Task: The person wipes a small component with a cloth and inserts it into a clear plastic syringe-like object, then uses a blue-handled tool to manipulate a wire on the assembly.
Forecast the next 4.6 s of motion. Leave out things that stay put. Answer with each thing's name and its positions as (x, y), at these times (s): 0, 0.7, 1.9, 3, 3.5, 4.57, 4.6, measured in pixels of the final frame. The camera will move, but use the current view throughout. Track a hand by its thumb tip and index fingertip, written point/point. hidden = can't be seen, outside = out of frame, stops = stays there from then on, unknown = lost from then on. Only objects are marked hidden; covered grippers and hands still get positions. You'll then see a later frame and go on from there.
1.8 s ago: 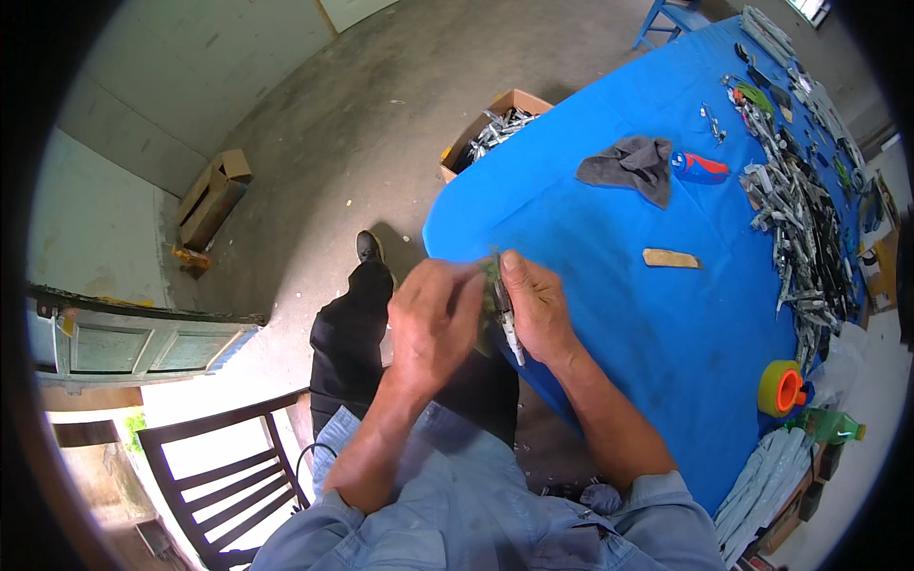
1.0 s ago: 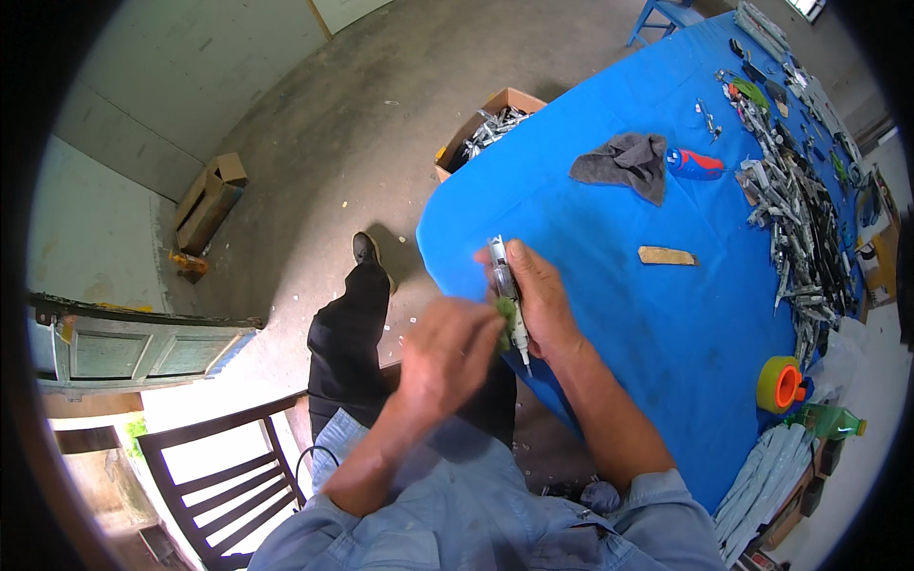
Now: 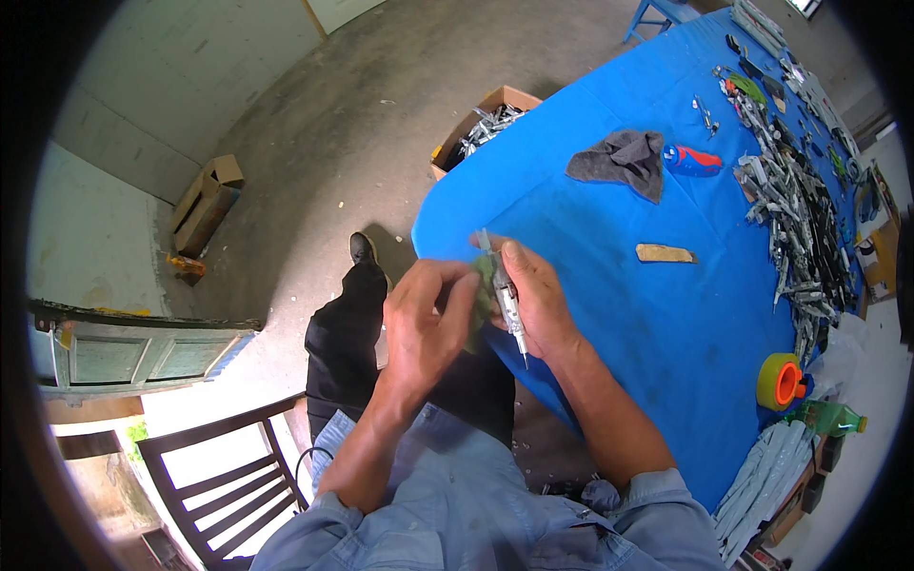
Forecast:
green cloth: (483, 293) (510, 324) (512, 321) (496, 276) (480, 280) (492, 276) (488, 275)
left hand: (469, 282)/(464, 275) (501, 324)/(498, 321) (502, 322)/(501, 315) (492, 292)/(490, 284) (472, 258)/(469, 252) (482, 274)/(479, 266) (477, 267)/(474, 260)

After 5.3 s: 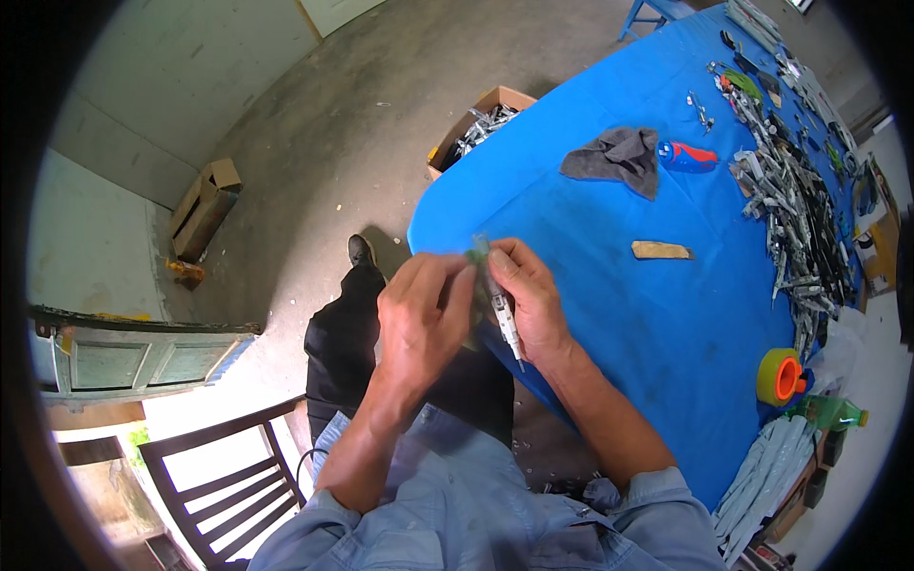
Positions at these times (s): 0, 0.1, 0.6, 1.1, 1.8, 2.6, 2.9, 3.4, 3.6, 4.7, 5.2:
silver pen-shaped metal component: (500, 303) (502, 299) (502, 298) (522, 276) (502, 284) (494, 286) (492, 288) (492, 288) (493, 289) (496, 294) (488, 290)
green cloth: (476, 288) (485, 301) (486, 299) (468, 289) (523, 227) stops
left hand: (465, 272)/(462, 267) (472, 291)/(468, 288) (478, 293)/(474, 289) (460, 248)/(455, 244) (482, 273)/(482, 252) (477, 282)/(471, 255) (475, 284)/(471, 260) (472, 282)/(476, 259) (477, 282)/(481, 258) (475, 292)/(477, 263) (468, 301)/(457, 266)
right hand: (498, 252)/(482, 258) (498, 250)/(483, 256) (498, 252)/(484, 253) (531, 245)/(510, 236) (500, 263)/(493, 238) (505, 264)/(481, 241) (498, 269)/(475, 246) (494, 267)/(475, 247) (493, 264)/(475, 244) (493, 272)/(475, 254) (492, 273)/(475, 250)

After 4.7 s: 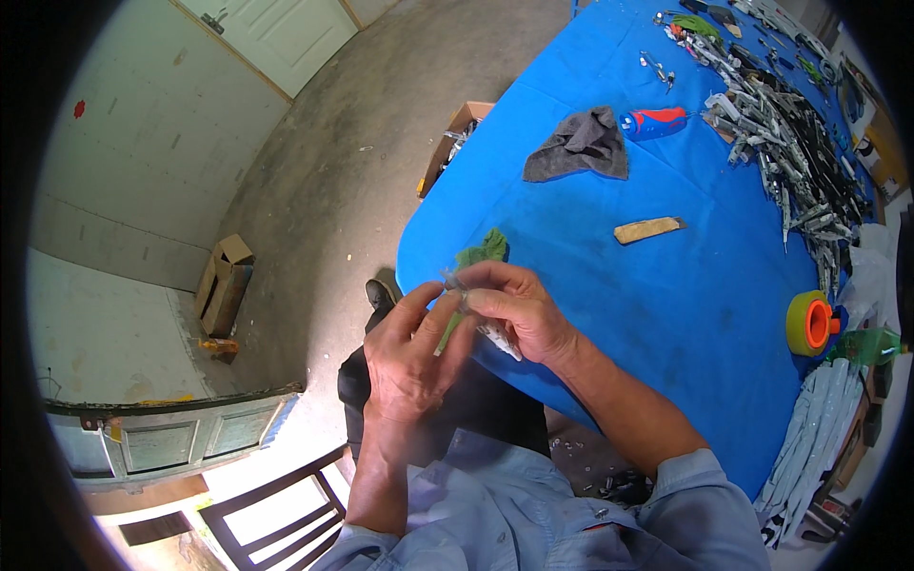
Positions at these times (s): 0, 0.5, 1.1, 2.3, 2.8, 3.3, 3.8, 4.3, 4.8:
silver pen-shaped metal component: (481, 318) (473, 316) (480, 296) (554, 217) (600, 198) (613, 187) (569, 201) (563, 216) (550, 220)
red and blue screwdriver: (654, 121) (654, 121) (654, 121) (654, 121) (654, 121) (646, 97) (473, 219) (487, 280) (495, 273)
left hand: (462, 320)/(454, 294) (455, 332)/(436, 302) (432, 328)/(427, 313) (472, 285)/(466, 262) (589, 130)/(591, 104) (633, 104)/(632, 84) (474, 237)/(457, 211) (485, 307)/(472, 266) (492, 306)/(482, 262)
right hand: (474, 299)/(454, 285) (472, 300)/(453, 281) (490, 276)/(454, 270) (571, 196)/(539, 188) (616, 193)/(587, 164) (629, 192)/(594, 160) (576, 199)/(545, 178) (573, 209)/(534, 211) (564, 217)/(529, 223)

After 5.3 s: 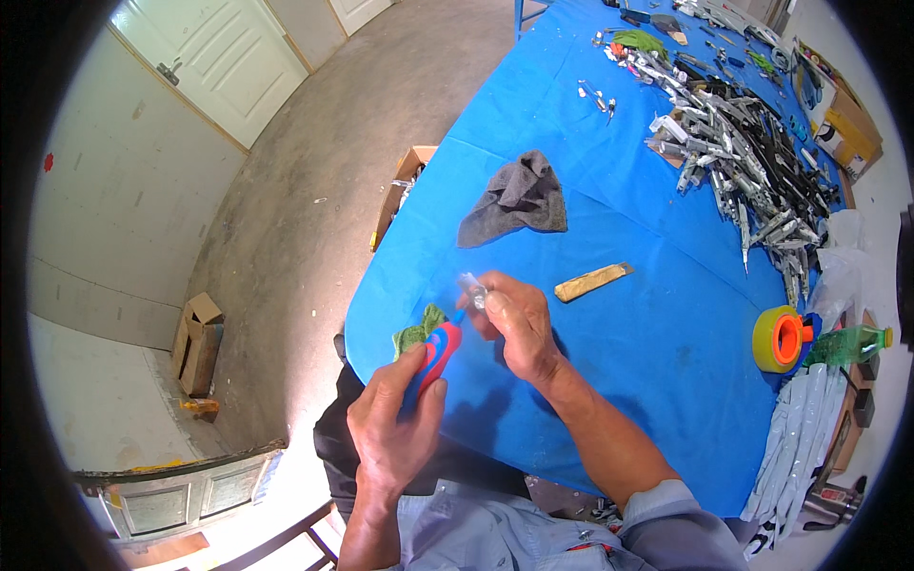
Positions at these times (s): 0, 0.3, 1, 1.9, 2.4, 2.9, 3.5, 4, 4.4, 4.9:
red and blue screwdriver: (433, 358) (438, 360) (442, 359) (451, 354) (447, 362) (439, 359) (426, 361) stops
left hand: (437, 385)/(418, 349) (440, 387)/(426, 349) (441, 383)/(432, 348) (450, 375)/(438, 337) (449, 383)/(436, 346) (437, 376)/(435, 338) (413, 388)/(420, 351) (409, 389)/(403, 351) (423, 385)/(417, 347) (414, 387)/(415, 352)

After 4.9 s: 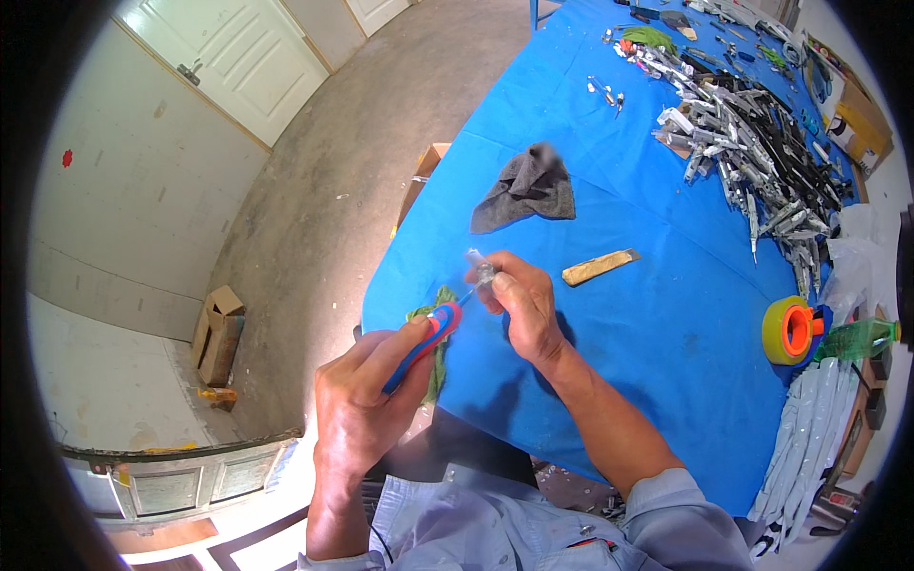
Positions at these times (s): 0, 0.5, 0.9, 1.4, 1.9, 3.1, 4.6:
silver pen-shaped metal component: (484, 273) (482, 278) (480, 280) (486, 274) (484, 281) (486, 291) (482, 300)
red and blue screwdriver: (428, 337) (420, 337) (426, 341) (421, 342) (432, 349) (428, 351) (425, 358)
left hand: (422, 360)/(423, 324) (421, 356)/(418, 319) (427, 362)/(421, 324) (422, 363)/(414, 326) (428, 369)/(423, 335) (423, 367)/(422, 339) (419, 371)/(418, 345)
right hand: (500, 276)/(473, 282) (498, 279)/(469, 291) (500, 279)/(469, 293) (501, 274)/(475, 289) (498, 281)/(472, 294) (469, 307)/(479, 303) (472, 315)/(480, 314)

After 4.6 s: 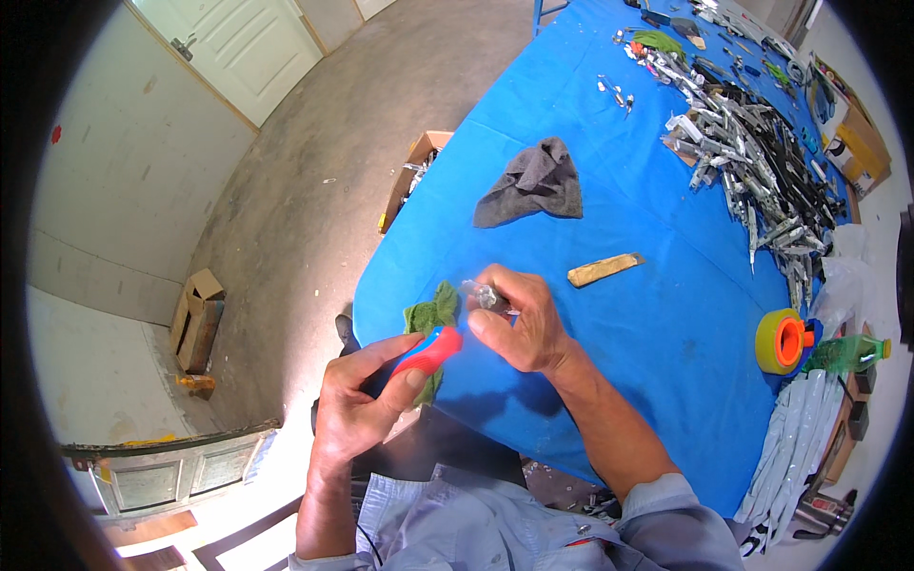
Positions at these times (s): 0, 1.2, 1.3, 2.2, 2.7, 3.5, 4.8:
silver pen-shaped metal component: (488, 298) (484, 304) (484, 304) (485, 304) (481, 302) (478, 272) (357, 246)
red and blue screwdriver: (426, 358) (421, 362) (421, 363) (422, 362) (424, 363) (333, 387) (319, 396)
left hand: (420, 373)/(418, 344) (415, 380)/(415, 350) (415, 380)/(415, 349) (422, 384)/(413, 348) (424, 386)/(413, 350) (333, 394)/(328, 374) (313, 400)/(319, 392)
right hand: (478, 314)/(485, 313) (471, 320)/(480, 314) (470, 320)/(480, 314) (470, 319)/(482, 316) (470, 321)/(479, 316) (479, 288)/(476, 258) (351, 251)/(354, 231)

